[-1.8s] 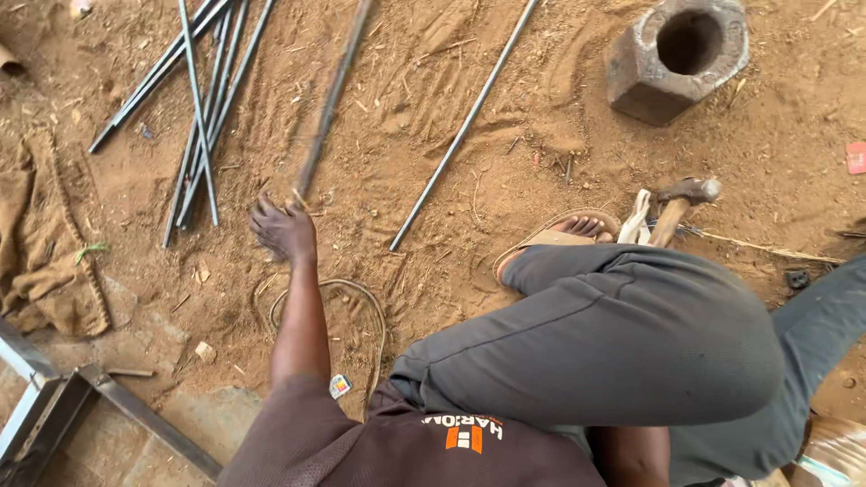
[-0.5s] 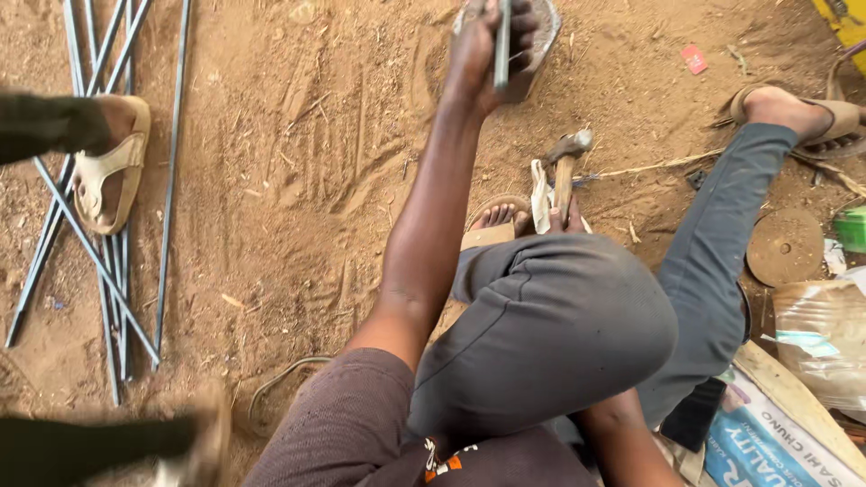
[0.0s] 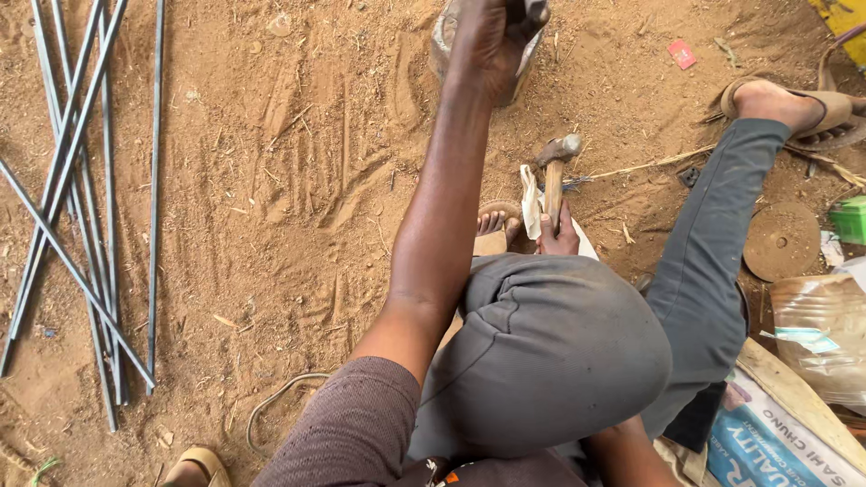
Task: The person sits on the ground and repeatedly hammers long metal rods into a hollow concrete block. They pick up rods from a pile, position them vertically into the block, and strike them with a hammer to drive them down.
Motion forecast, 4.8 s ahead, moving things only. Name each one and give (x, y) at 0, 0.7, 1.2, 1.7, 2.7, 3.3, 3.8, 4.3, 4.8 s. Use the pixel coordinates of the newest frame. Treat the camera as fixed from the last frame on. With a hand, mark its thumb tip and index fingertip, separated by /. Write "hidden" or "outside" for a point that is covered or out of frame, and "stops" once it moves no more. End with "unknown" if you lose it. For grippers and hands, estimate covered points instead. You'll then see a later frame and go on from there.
wooden-handled hammer: (555, 187) (556, 190) (558, 189) (569, 119) (524, 63) (532, 79) (545, 96) stops
long metal rod: (516, 8) (538, 9) (495, 62) (483, 64) (489, 53) (493, 62) (508, 31) (499, 43) (491, 52)
left hand: outside outside (494, 115)/(502, 118) (475, 116)/(484, 123) (481, 101)/(488, 111) (484, 104)/(488, 111) (500, 51)/(511, 60) unknown
right hand: (543, 217)/(563, 200) (544, 220)/(563, 202) (547, 218)/(560, 201) (556, 166)/(577, 134) (522, 69)/(539, 34) (528, 92)/(546, 64) (537, 118)/(560, 96) (536, 123)/(560, 103) (538, 125)/(554, 106)

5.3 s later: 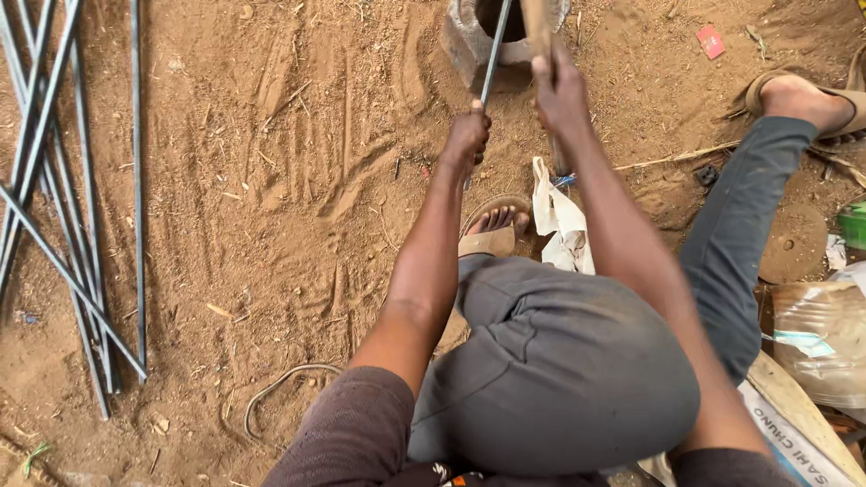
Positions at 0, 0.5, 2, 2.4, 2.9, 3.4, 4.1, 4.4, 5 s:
wooden-handled hammer: (540, 34) (545, 47) (555, 82) (573, 70) (567, 53) (545, 44) (564, 81) (565, 78) (570, 83)
long metal rod: (499, 34) (501, 43) (552, 1) (500, 33) (497, 49) (500, 49) (545, 32) (526, 34) (501, 38)
left hand: (482, 117)/(489, 129) (489, 110)/(496, 123) outside (486, 128)/(488, 135) (486, 134)/(493, 136) (482, 129)/(494, 138) outside/(552, 9) unknown
right hand: (545, 54)/(566, 21) (544, 61)/(570, 26) (548, 117)/(575, 88) (563, 100)/(592, 64) (561, 58)/(583, 20) (537, 55)/(556, 19) (562, 119)/(584, 84) (562, 120)/(586, 86) (566, 108)/(591, 71)

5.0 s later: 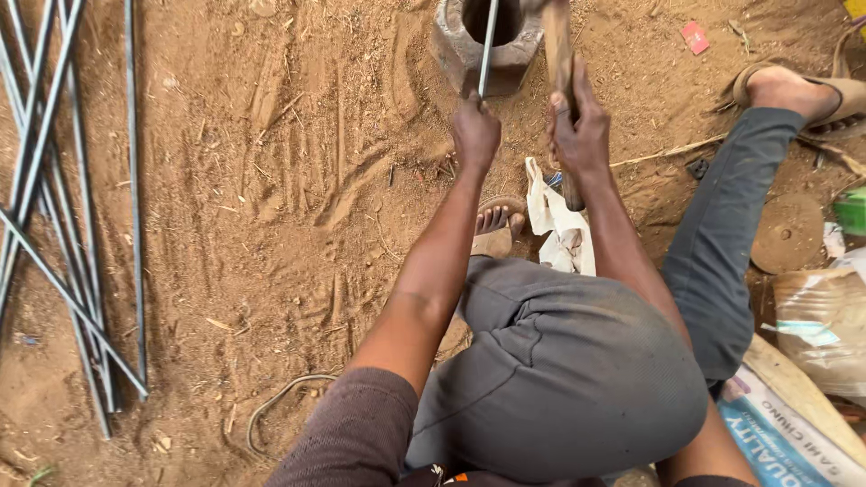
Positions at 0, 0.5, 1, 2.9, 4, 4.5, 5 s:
wooden-handled hammer: (560, 70) (549, 39) (559, 32) (550, 68) (556, 67) (574, 48) (577, 27)
long metal rod: (490, 30) (497, 44) (495, 38) hidden (486, 46) (486, 51) (482, 60)
left hand: (483, 110)/(481, 95) (486, 96)/(487, 82) (484, 92)/(484, 81) unknown
right hand: (557, 95)/(581, 57) (545, 51)/(555, 11) (550, 20)/(547, 6) (541, 105)/(571, 68) (549, 84)/(578, 55) (559, 73)/(594, 32) (567, 28)/outside

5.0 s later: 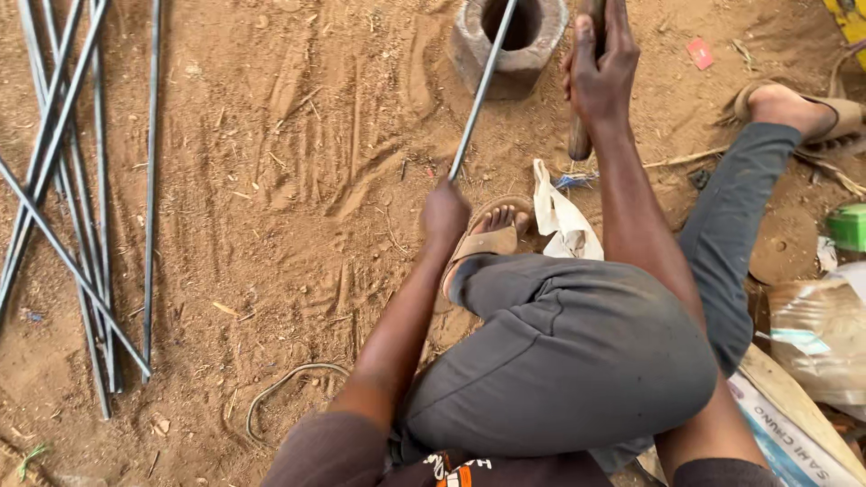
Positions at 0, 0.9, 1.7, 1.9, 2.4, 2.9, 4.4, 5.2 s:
wooden-handled hammer: (590, 27) (561, 44) (567, 27) (563, 39) (567, 29) (552, 12) (579, 186) (582, 184)
long metal rod: (494, 57) (459, 143) (450, 163) (449, 166) (448, 162) (447, 145) hidden outside
left hand: (455, 189)/(454, 191) (386, 354)/(384, 350) (373, 380)/(378, 396) (379, 379)/(383, 394) (374, 375)/(383, 395) (375, 362)/(385, 377) outside outside
right hand: (580, 27)/outside (551, 1)/(553, 3) outside/(562, 0) (548, 14)/(546, 12) (542, 9)/(541, 3) (553, 43)/(558, 14) (571, 204)/(592, 182) (571, 208)/(595, 185)

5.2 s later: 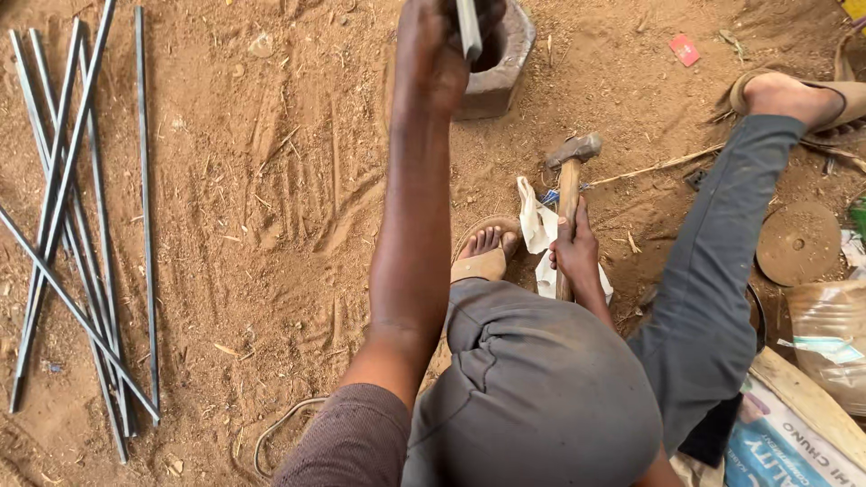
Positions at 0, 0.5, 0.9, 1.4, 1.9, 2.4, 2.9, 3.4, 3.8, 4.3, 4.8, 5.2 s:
wooden-handled hammer: (568, 196) (566, 194) (565, 200) (537, 57) (530, 41) (533, 96) (530, 103) (532, 102) (543, 83) (523, 45) (525, 56) (531, 50)
long metal rod: (467, 20) (470, 48) (471, 62) (476, 81) (476, 77) (482, 62) (510, 9) (493, 44) (467, 86) (461, 158) (457, 176) (453, 182)
right hand: (559, 221)/(582, 196) (556, 225)/(583, 200) (552, 224)/(563, 211) (521, 92)/(546, 56) (519, 50)/(543, 15) (526, 129)/(553, 103) (521, 135)/(550, 108) (523, 134)/(550, 110) (537, 126)/(564, 91) (517, 46)/(542, 16) (514, 57)/(530, 27) (522, 46)/(534, 28)

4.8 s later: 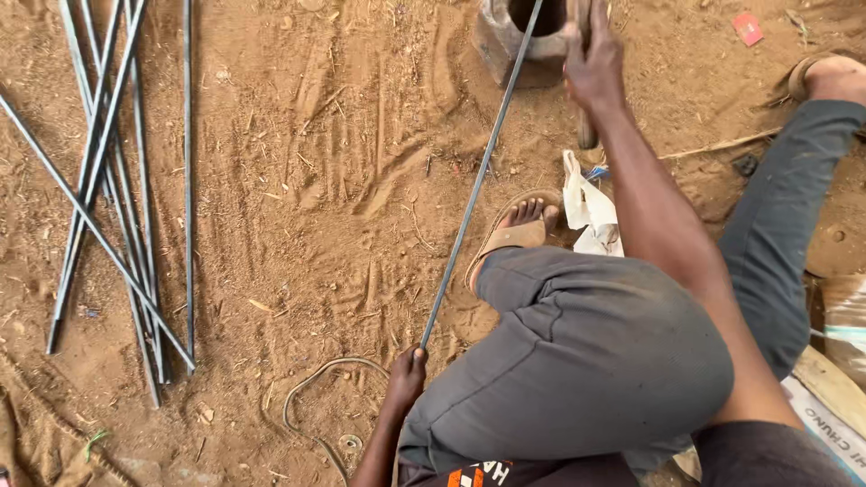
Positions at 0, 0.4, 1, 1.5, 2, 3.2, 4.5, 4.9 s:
wooden-handled hammer: (582, 24) (586, 19) (596, 59) (596, 86) (595, 91) (590, 20) (636, 21) (625, 8)
long metal rod: (489, 152) (484, 158) (528, 68) (595, 6) (598, 8) (492, 144) (479, 157) (482, 155)
left hand: (418, 345)/(420, 365) (416, 356)/(417, 372) (507, 148)/(520, 165) outside outside (422, 339)/(419, 330) (400, 366)/(410, 378) (401, 364)/(413, 376)
right hand: (571, 25)/outside (578, 14)/outside (584, 100)/(618, 67) (582, 107)/(617, 74) (582, 108)/(618, 77) (597, 32)/outside outside outside

